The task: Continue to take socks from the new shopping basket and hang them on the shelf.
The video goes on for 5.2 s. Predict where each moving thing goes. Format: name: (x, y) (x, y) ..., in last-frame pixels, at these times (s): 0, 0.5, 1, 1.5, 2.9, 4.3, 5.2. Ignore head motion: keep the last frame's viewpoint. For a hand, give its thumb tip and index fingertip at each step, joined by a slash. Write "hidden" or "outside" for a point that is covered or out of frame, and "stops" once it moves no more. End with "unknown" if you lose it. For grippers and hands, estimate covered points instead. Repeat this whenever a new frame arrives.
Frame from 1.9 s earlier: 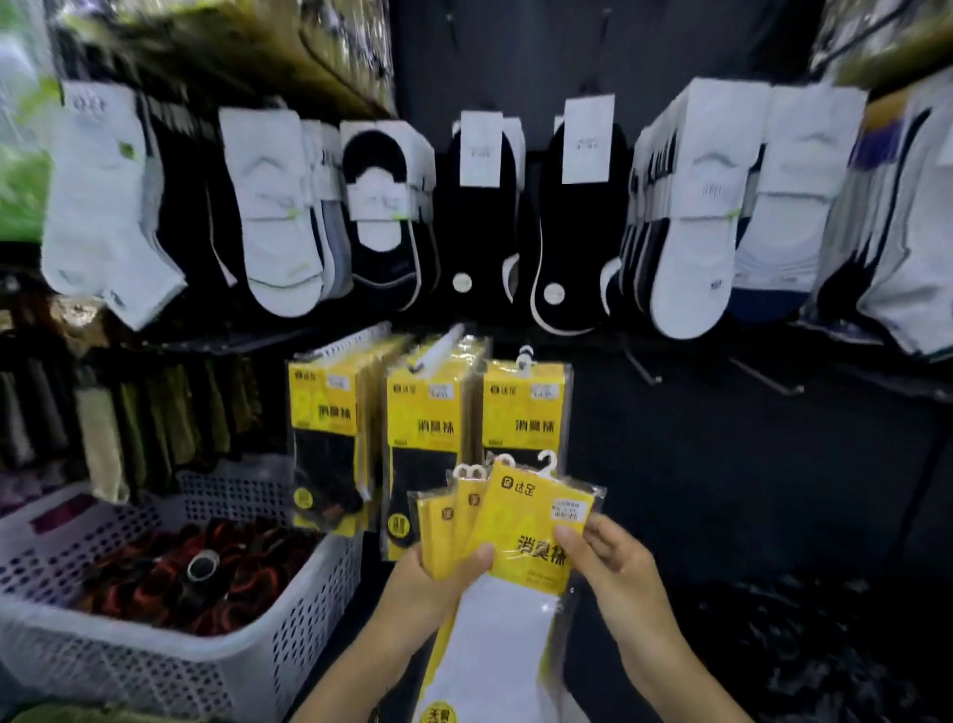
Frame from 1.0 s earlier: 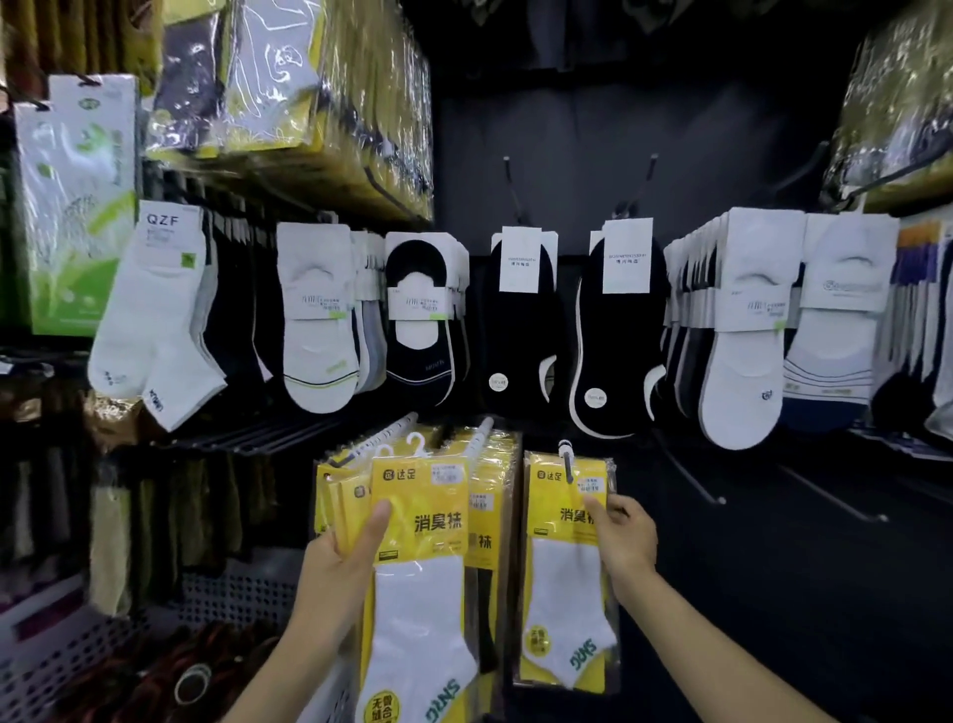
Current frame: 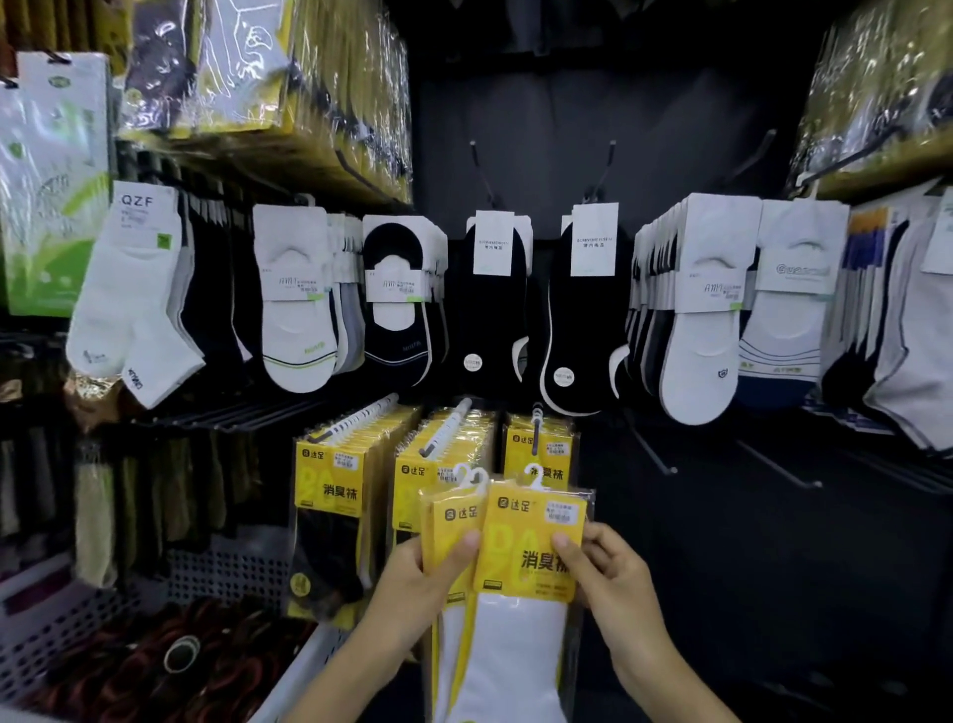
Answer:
yellow pack of white socks, green logo: (517, 619) (498, 659) (488, 662) (505, 651) (537, 469) hidden hidden
yellow pack of white socks: (451, 596) (438, 611) (443, 587) (452, 564) (521, 642) hidden hidden
yellow pack of white socks: hidden hidden hidden hidden (457, 604) (548, 595) (530, 522)
left hand: (477, 532)/(487, 535) (476, 560)/(479, 554) (476, 549)/(483, 541) (479, 530)/(485, 530) (463, 510)/(469, 570) (537, 543)/(510, 504) outside
right hand: (551, 539)/(549, 536) (543, 518)/(538, 516) (551, 516)/(544, 530) (541, 536)/(539, 519) (563, 540)/(561, 543) (581, 507)/(573, 504) outside

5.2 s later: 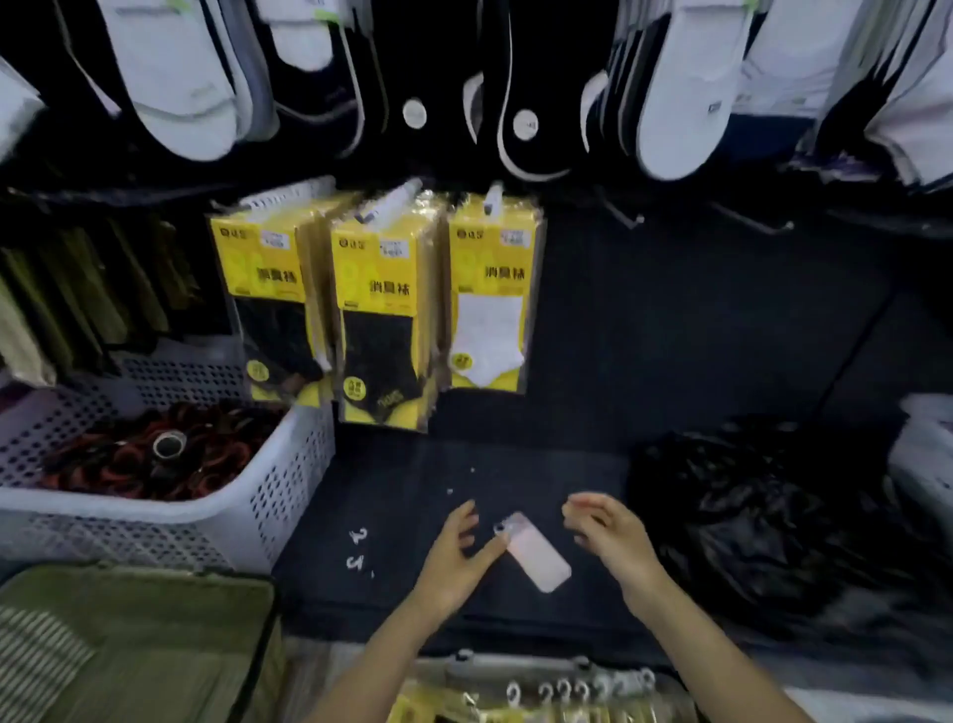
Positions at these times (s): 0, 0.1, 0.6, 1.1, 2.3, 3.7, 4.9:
yellow pack of white socks, green logo: hidden hidden outside outside (486, 339) hidden hidden
yellow pack of black socks, yellow logo: hidden hidden outside outside (385, 322) (502, 347) (488, 234)
yellow pack of black socks, orange logo: hidden hidden outside outside (331, 373) (358, 370) (509, 373)
left hand: (506, 531)/(473, 497) (512, 608)/(482, 571) outside/(491, 714) (549, 706)/(528, 691) (326, 310)/(313, 309) (353, 301)/(336, 304) (486, 320)/(465, 279)
right hand: (563, 509)/(563, 502) (580, 605)/(577, 599) outside/(582, 703) (572, 673)/(569, 662) (505, 253)/(500, 246) (526, 262)/(517, 261) (540, 300)/(532, 288)

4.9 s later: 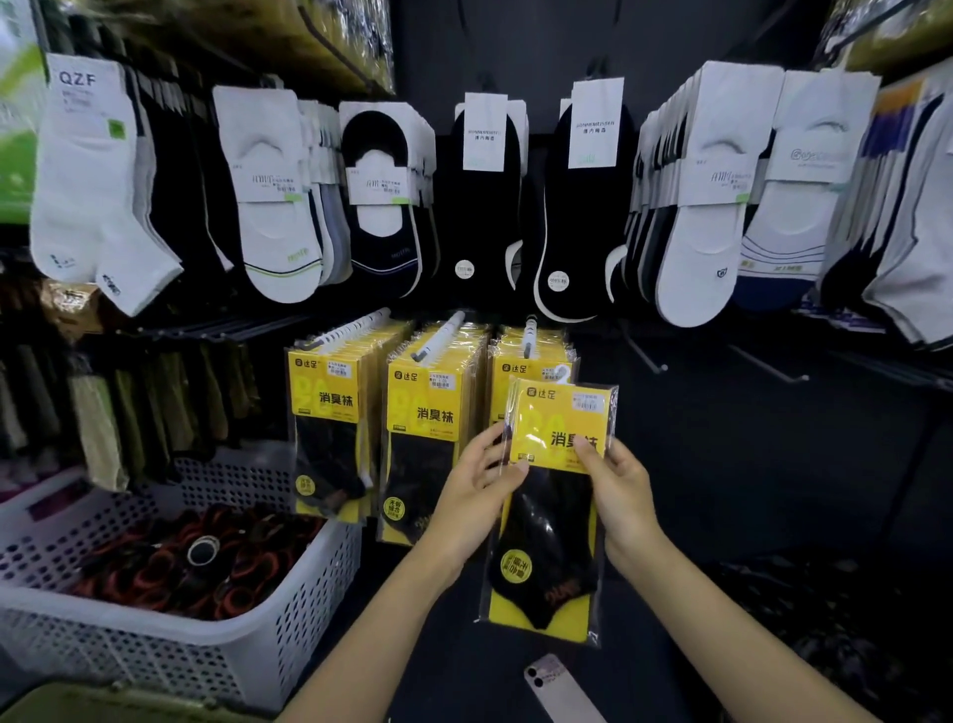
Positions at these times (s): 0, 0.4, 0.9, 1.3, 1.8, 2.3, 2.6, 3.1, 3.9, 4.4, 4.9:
yellow pack of black socks, orange logo: (548, 510) (526, 470) (532, 412) (531, 405) (531, 405) (531, 405) (531, 405) (531, 405) (531, 405) hidden hidden
yellow pack of white socks: hidden hidden hidden hidden outside outside outside outside (534, 520) (518, 450) (505, 388)
yellow pack of white socks, green logo: hidden hidden hidden hidden hidden hidden outside (669, 720) (434, 534) (397, 507) (435, 522)
yellow pack of black socks: hidden hidden hidden hidden hidden hidden hidden hidden (381, 451) (339, 432) (381, 440)
left hand: (527, 458)/(508, 417) (506, 421)/(479, 392) (526, 379)/(496, 361) (543, 519)/(515, 488) outside outside outside (573, 662)/(579, 649) (415, 451)/(425, 468) (368, 424)/(377, 440) (414, 440)/(421, 459)
right hand: (576, 439)/(568, 426) (542, 405)/(536, 404) (543, 376)/(548, 388) (579, 541)/(581, 526) outside outside outside (622, 595)/(642, 588) (574, 434)/(560, 426) (544, 392)/(538, 396) (536, 431)/(523, 438)

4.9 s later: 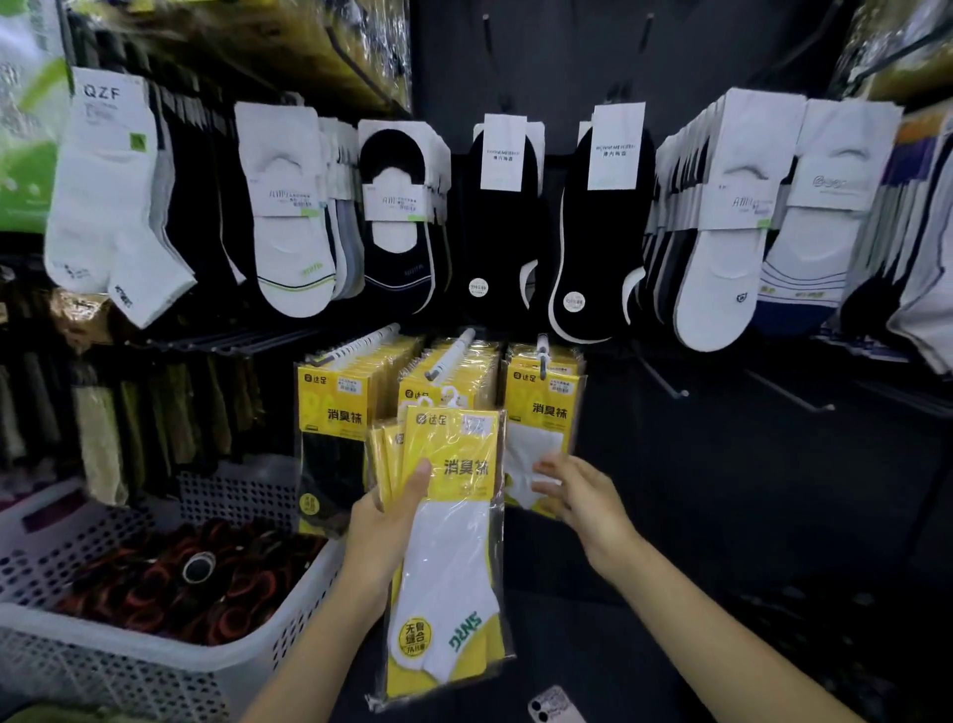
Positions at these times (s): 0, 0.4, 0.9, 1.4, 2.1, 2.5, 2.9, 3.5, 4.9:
yellow pack of white socks, green logo: (445, 549) (506, 555) (546, 507) (543, 453) (543, 453) hidden hidden hidden hidden
yellow pack of black socks: (393, 462) (449, 504) (419, 529) (432, 553) (555, 549) (545, 498) (539, 455) (543, 392) hidden
yellow pack of black socks, yellow logo: hidden hidden (354, 448) (377, 460) (449, 544) (414, 516) (434, 525) (549, 527) (533, 443)
left hand: (427, 462)/(433, 482) (464, 464)/(473, 499) (378, 430)/(385, 481) (406, 447)/(412, 496) (424, 441)/(409, 496) (379, 418)/(367, 473) (404, 425)/(386, 480) (517, 454)/(521, 442) outside
right hand: (549, 455)/(536, 461) (536, 468)/(531, 455) (564, 422)/(553, 418) (591, 450)/(599, 453) (587, 458)/(579, 454) (564, 407)/(564, 408) (577, 440)/(593, 444) (578, 453)/(570, 448) outside

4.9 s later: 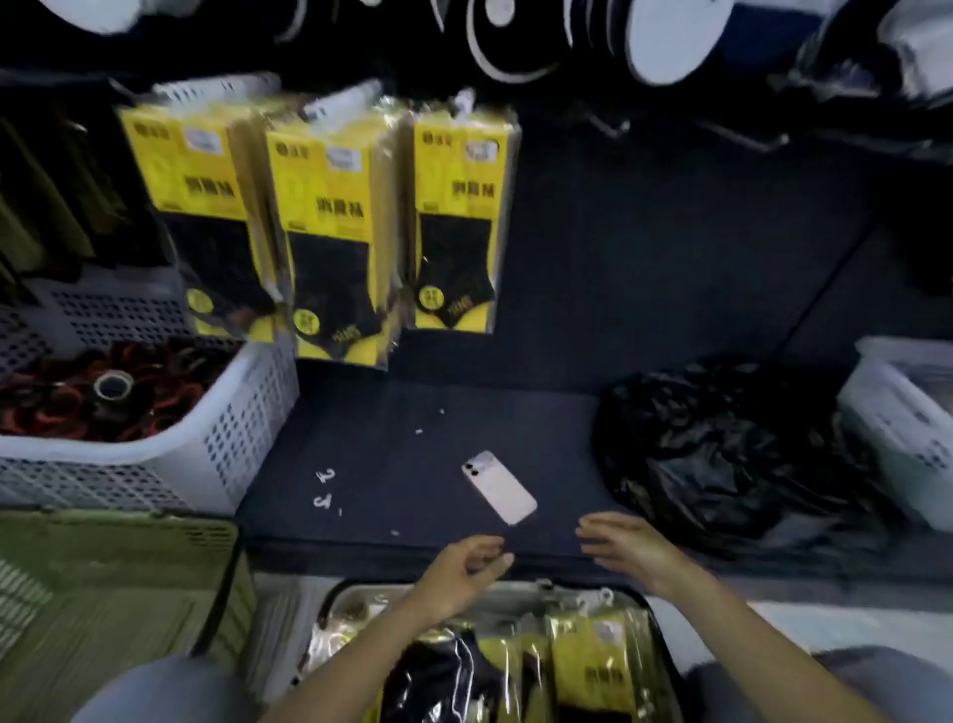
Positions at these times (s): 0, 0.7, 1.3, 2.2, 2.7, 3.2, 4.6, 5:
yellow pack of black socks, orange logo: (593, 693) outside (516, 581) (498, 309) (448, 239) (458, 220) hidden hidden
yellow pack of black socks, yellow logo: hidden hidden (479, 495) (334, 327) (325, 285) (368, 322) (456, 231) (451, 123)
yellow pack of gray socks: hidden hidden hidden (260, 243) (246, 200) (305, 234) (362, 312) (456, 300)
left hand: (508, 563)/(504, 547) (533, 651)/(528, 628) (501, 523)/(506, 523) (297, 236)/(309, 228) (279, 187)/(292, 192) (338, 223)/(348, 238) (320, 193)/(320, 257) (427, 203)/(439, 200)
right hand: (581, 524)/(577, 523) (588, 647)/(585, 615) (556, 501)/(554, 478) (537, 238)/(533, 218) (475, 174)/(478, 178) (480, 236)/(474, 243) (495, 213)/(511, 225) (483, 204)/(473, 199)

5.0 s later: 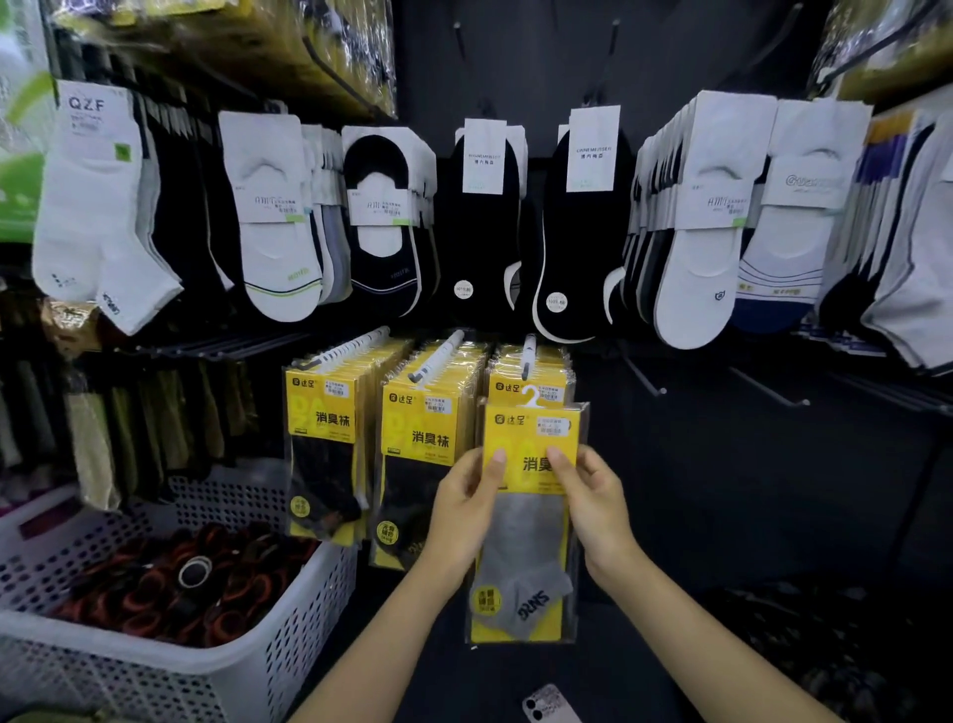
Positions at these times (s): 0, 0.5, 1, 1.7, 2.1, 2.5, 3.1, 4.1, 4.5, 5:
yellow pack of gray socks: (526, 523) (529, 485) (531, 459) (524, 440) (524, 440) (524, 440) (524, 440) hidden hidden hidden
yellow pack of black socks, orange logo: outside outside outside outside outside outside (472, 687) (402, 517) (441, 531) (417, 529)
yellow pack of black socks, yellow logo: hidden hidden hidden hidden hidden outside (562, 638) (527, 461) (537, 442) (537, 442)
yellow pack of gray socks: hidden hidden hidden hidden hidden hidden hidden (454, 480) (502, 513) (531, 515)
left hand: (507, 452)/(516, 446) (507, 435)/(486, 413) (526, 424)/(485, 401) outside outside outside (474, 590)/(461, 566) (404, 438)/(391, 434) (449, 457)/(437, 445) (428, 447)/(416, 438)
right hand: (551, 448)/(543, 442) (544, 409)/(541, 411) (546, 413)/(544, 421) outside outside outside (572, 572)/(553, 556) (545, 413)/(552, 424) (528, 427)/(524, 432) (563, 432)/(558, 428)

